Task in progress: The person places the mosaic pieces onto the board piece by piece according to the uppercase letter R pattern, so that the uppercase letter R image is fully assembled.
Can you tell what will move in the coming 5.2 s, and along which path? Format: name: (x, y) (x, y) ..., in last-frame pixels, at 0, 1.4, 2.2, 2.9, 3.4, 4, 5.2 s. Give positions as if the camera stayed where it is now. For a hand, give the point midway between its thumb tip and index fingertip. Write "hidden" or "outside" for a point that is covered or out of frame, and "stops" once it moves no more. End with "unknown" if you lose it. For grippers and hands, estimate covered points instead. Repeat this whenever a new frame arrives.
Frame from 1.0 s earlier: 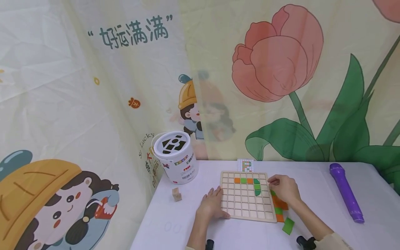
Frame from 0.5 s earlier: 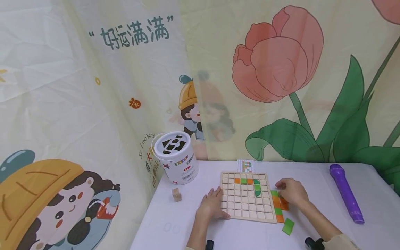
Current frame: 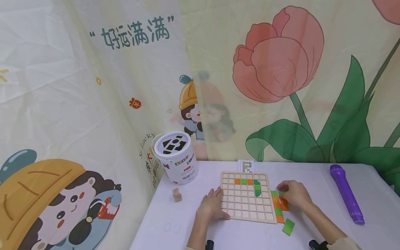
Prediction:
orange square tile: (276, 200) (275, 200) (275, 200) (267, 191) (258, 190) (251, 192) (251, 194)
right hand: (279, 193) (275, 201) (273, 199) (266, 188) (258, 186) (250, 189) (266, 184)

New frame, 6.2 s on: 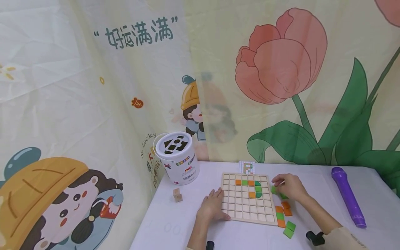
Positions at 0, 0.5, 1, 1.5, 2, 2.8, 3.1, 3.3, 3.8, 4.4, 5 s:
green square tile: (274, 190) (259, 188) (251, 189) (246, 192) stops
right hand: (274, 187) (260, 186) (251, 188) (245, 190) (244, 191) (259, 186) (268, 190) (273, 193) (281, 198) (285, 202) (286, 204)

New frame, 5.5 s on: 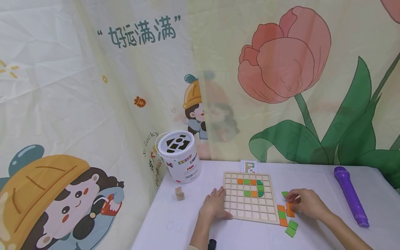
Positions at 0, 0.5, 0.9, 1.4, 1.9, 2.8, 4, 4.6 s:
orange square tile: (289, 206) (287, 203) (277, 197) (265, 192) (254, 189) (241, 191) stops
right hand: (288, 205) (286, 199) (277, 193) (265, 188) (253, 186) (240, 188) (269, 185) (284, 193)

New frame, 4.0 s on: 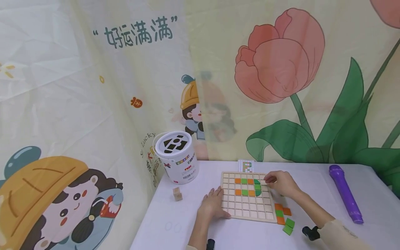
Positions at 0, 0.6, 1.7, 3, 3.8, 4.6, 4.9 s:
green square tile: hidden (282, 192) (262, 185) (239, 184) stops
right hand: (266, 184) (281, 192) (262, 183) (238, 182) (237, 184) (257, 181) (266, 186)

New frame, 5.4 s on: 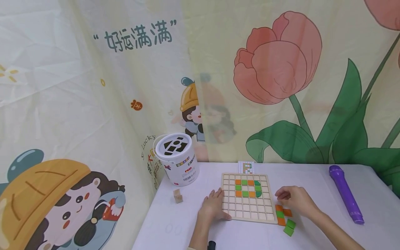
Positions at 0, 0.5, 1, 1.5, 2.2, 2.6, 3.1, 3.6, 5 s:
green square tile: (291, 224) (291, 224) (290, 223) (282, 213) (260, 199) (247, 196) (240, 198) stops
right hand: (278, 200) (287, 220) (288, 224) (283, 209) (259, 196) (247, 193) (239, 195) (238, 197) (278, 206)

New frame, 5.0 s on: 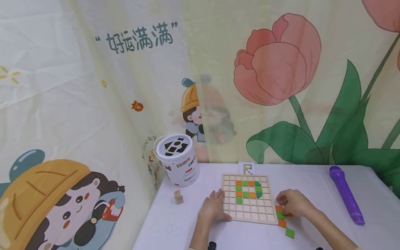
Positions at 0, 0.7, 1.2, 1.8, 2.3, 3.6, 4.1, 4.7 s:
orange square tile: (279, 208) (279, 207) (268, 199) (254, 198) (247, 200) stops
right hand: (278, 207) (278, 203) (269, 195) (254, 194) (246, 196) (273, 199) (280, 214) (280, 212)

